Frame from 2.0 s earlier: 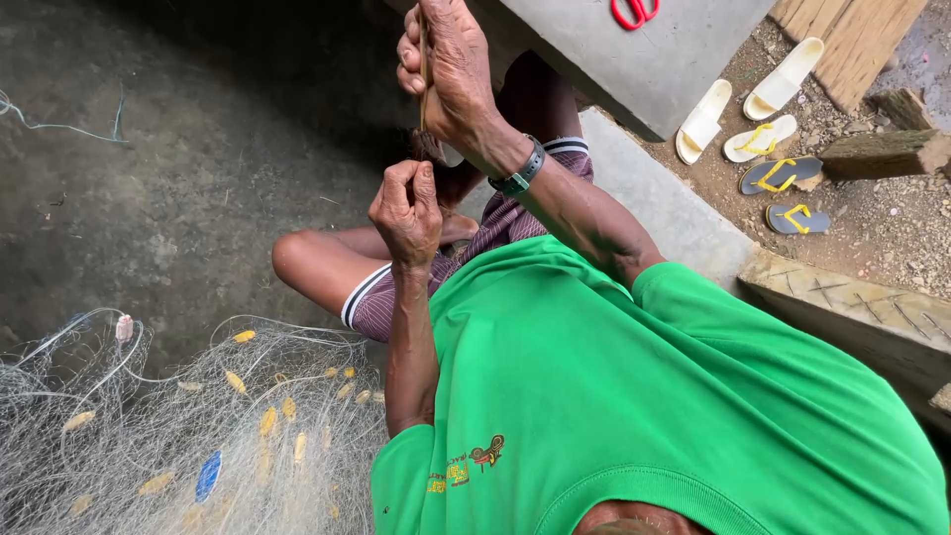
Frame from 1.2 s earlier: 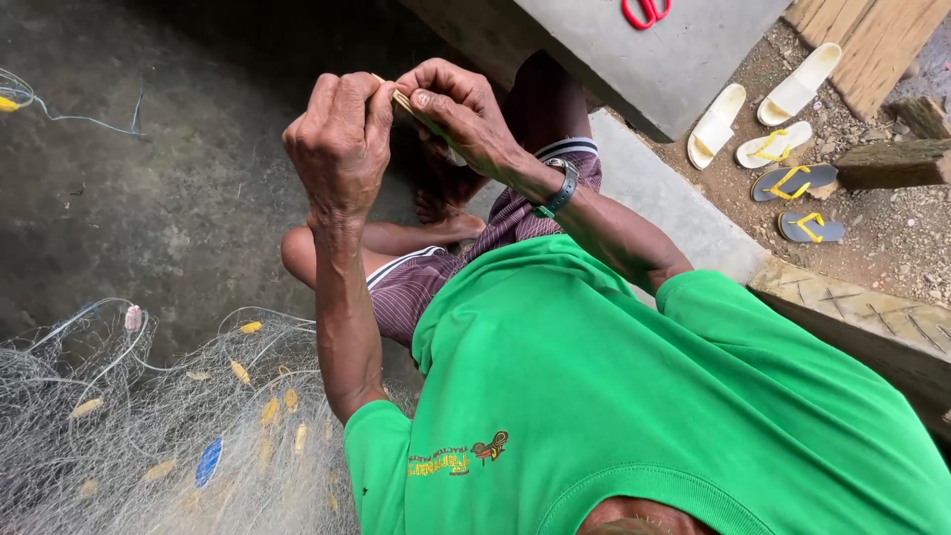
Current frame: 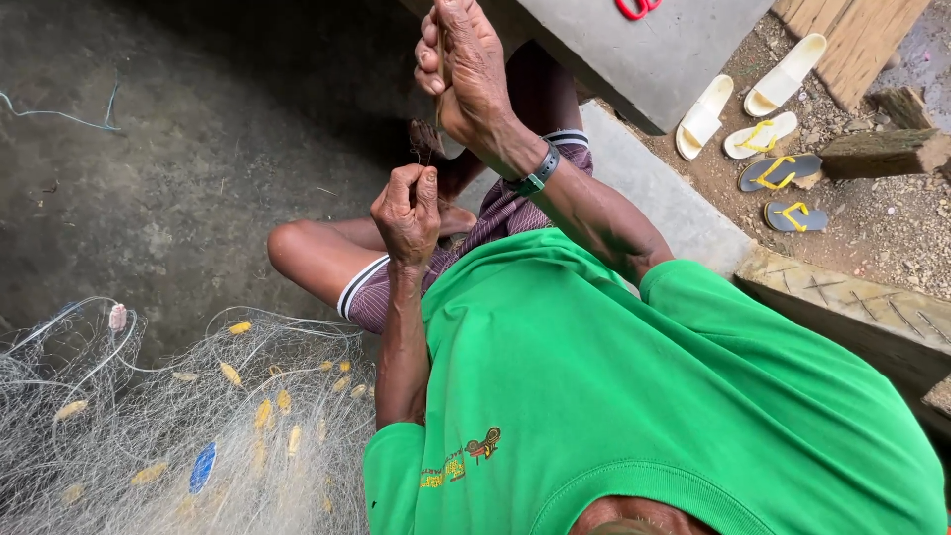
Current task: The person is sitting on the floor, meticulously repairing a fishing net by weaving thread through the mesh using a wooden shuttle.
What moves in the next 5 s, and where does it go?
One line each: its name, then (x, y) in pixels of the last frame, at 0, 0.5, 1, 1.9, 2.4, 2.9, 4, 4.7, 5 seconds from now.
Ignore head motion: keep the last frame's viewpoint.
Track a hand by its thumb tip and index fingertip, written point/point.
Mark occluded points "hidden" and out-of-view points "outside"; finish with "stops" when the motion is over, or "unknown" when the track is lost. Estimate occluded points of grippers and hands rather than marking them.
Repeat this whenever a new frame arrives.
wooden netting shuttle: (440, 62) (410, 110) (408, 116) (419, 66) (411, 110) (411, 93) (424, 114) (406, 104) (438, 67)
thin nylon thread: (426, 155) (392, 82) (385, 84) (424, 142) (402, 79) (403, 120) (402, 71) (401, 81) (441, 155)
left hand: (428, 171)/(427, 176) (382, 74)/(373, 99) (371, 90)/(368, 104) (403, 140)/(394, 154) (394, 87)/(388, 106) (399, 135)/(398, 150) (406, 76)/(385, 101) (380, 103)/(380, 123) (446, 170)/(443, 177)
right hand: outside/(439, 19) (402, 96)/(398, 86) (385, 99)/(413, 108) (408, 56)/(418, 57) (415, 113)/(404, 105) (404, 81)/(437, 108) (418, 102)/(409, 97) (395, 97)/(433, 114) (435, 15)/(448, 46)

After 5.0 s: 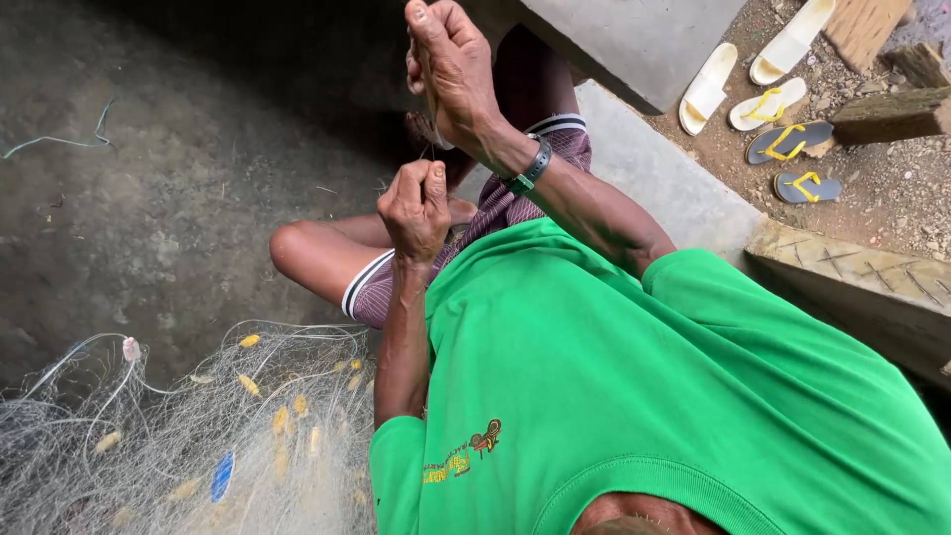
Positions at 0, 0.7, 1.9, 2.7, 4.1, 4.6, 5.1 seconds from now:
wooden netting shuttle: (421, 59) (410, 101) (415, 66) (427, 98) (466, 37) (429, 99) (422, 97)
thin nylon thread: (429, 150) (380, 74) (406, 91) (337, 115) (433, 140) (379, 50) (395, 58)
left hand: (436, 165)/(434, 172) (389, 88)/(374, 110) (394, 111)/(392, 132) (247, 129)/(272, 147) (438, 173)/(435, 179) (405, 65)/(387, 86) (396, 73)/(390, 92)
right hand: (413, 6)/(429, 37) (406, 93)/(399, 89) (408, 52)/(433, 86) (432, 108)/(424, 104) outside (418, 77)/(410, 78) (412, 78)/(437, 98)

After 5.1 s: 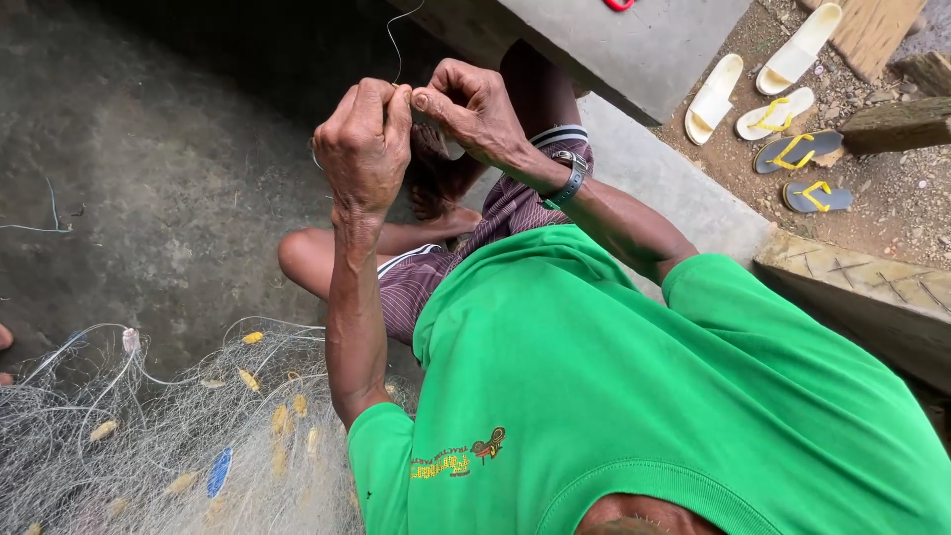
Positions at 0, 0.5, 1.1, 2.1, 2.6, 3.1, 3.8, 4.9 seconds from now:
wooden netting shuttle: (425, 108) (467, 46) (454, 69) (450, 61) (504, 39) (465, 100) (478, 72) (481, 83)
thin nylon thread: (398, 71) (438, 129) (393, 70) (426, 97) (445, 118) (417, 52) (425, 72) (417, 67)
left hand: (399, 86)/(394, 104) (456, 153)/(454, 161) (419, 92)/(402, 114) (428, 114)/(425, 138) (459, 149)/(455, 159) (447, 71)/(420, 103) (428, 90)/(423, 118) (452, 83)/(424, 122)
right hand: (415, 91)/(440, 110) outside/(472, 2) (445, 64)/(446, 49) (450, 55)/(466, 80) outside/(514, 5) (458, 87)/(453, 79) (468, 48)/(484, 80) (473, 67)/(473, 55)

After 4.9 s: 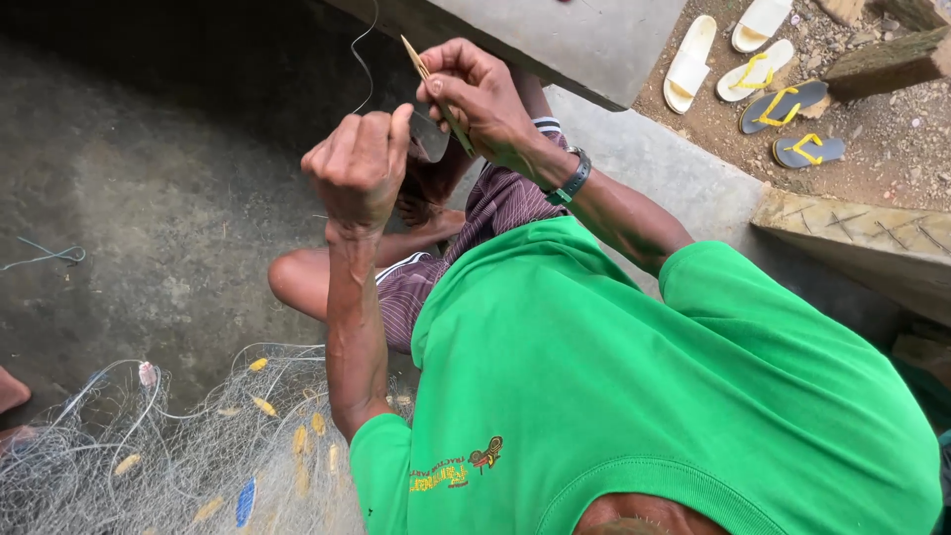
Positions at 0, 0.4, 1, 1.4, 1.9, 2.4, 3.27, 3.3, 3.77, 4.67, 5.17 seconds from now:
wooden netting shuttle: (437, 95) (433, 117) (442, 74) (454, 62) (436, 98) (428, 106) (494, 35) (494, 37) (506, 30) (527, 18) (433, 117)
thin nylon thread: (369, 89) (361, 68) (393, 105) (415, 130) (371, 79) (375, 69) (417, 121) (416, 122) (395, 132) (367, 130) (339, 72)
left hand: (405, 102)/(382, 145) (406, 76)/(380, 124) (401, 123)/(401, 156) (444, 159)/(441, 175) (421, 101)/(389, 133) (414, 86)/(398, 119) (441, 150)/(436, 168) (439, 150)/(433, 168) (408, 178)/(398, 206) (350, 160)/(353, 189) (338, 74)/(316, 129)
right hand: (426, 80)/(425, 68) (429, 101)/(423, 98) (430, 53)/(445, 77) outside/(464, 16) (426, 88)/(427, 70) (425, 100)/(448, 114) outside outside/(512, 1) unknown

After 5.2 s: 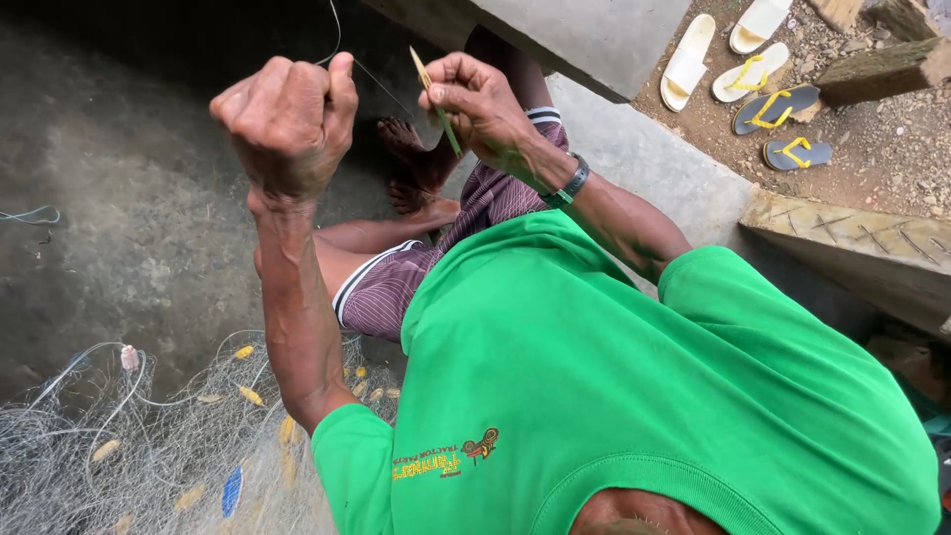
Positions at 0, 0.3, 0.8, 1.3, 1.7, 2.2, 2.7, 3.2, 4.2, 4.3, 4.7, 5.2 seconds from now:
wooden netting shuttle: (434, 98) (436, 101) (463, 46) (450, 36) (461, 44) (437, 83) (422, 109) (431, 60) (449, 82) (446, 89) (449, 78) (497, 24)
thin nylon thread: (337, 45) (372, 123) outside (425, 81) (413, 95) (386, 94) (385, 62) (398, 71) (388, 26) (392, 18) (402, 18) (426, 76)
left hand: (338, 46)/(313, 104) (308, 56)/(239, 13) (476, 146)/(468, 75) (447, 155)/(447, 154) (431, 150)/(431, 154) (432, 124)/(423, 151) (406, 89)/(396, 108) (399, 102)/(402, 125) (432, 66)/(413, 88) (432, 54)/(409, 77) (423, 50)/(416, 76) (482, 123)/(472, 131)
right hand: (427, 89)/(430, 78) (426, 77)/(432, 65) (465, 17)/(475, 3) (464, 4)/(472, 2) (471, 1)/(476, 0) (431, 71)/(431, 62) (422, 106)/(428, 110) (423, 41)/(454, 70) (439, 63)/(437, 55) (441, 67)/(433, 63) (436, 62)/(462, 88) outside

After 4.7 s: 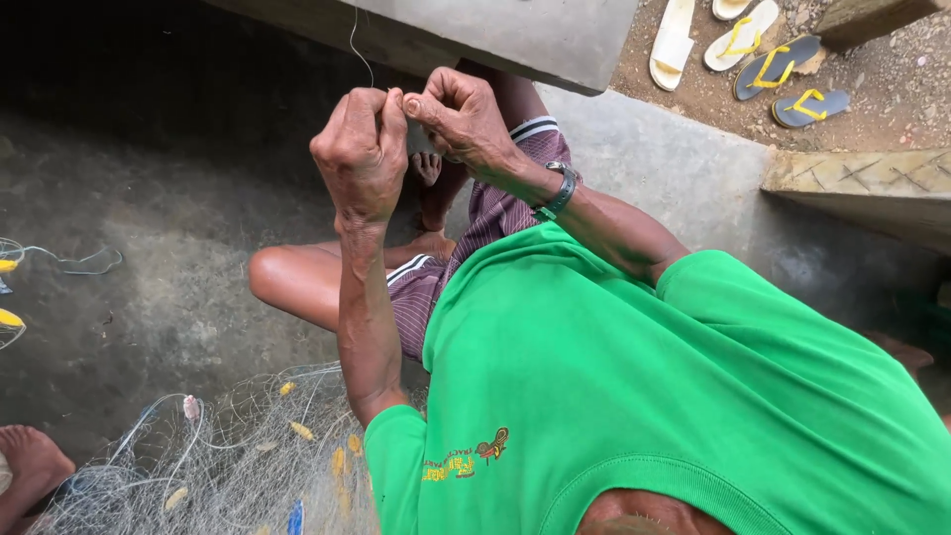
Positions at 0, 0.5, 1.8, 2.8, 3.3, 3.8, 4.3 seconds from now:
wooden netting shuttle: (422, 113) (459, 57) (444, 64) (476, 6) (511, 2) outside outside
thin nylon thread: (369, 70) (401, 115) (366, 27) (369, 27) outside (418, 12) (428, 33)
spool of white thread: hidden hidden hidden outside outside outside (256, 47)
left hand: (392, 94)/(390, 117) (460, 147)/(453, 156) (438, 45)/(422, 67) (434, 42)/(427, 71) outside outside (228, 24)/outside
right hand: (407, 101)/(436, 120) outside/(468, 19) (449, 73)/(447, 70) outside/(480, 10) outside/(513, 13) outside outside

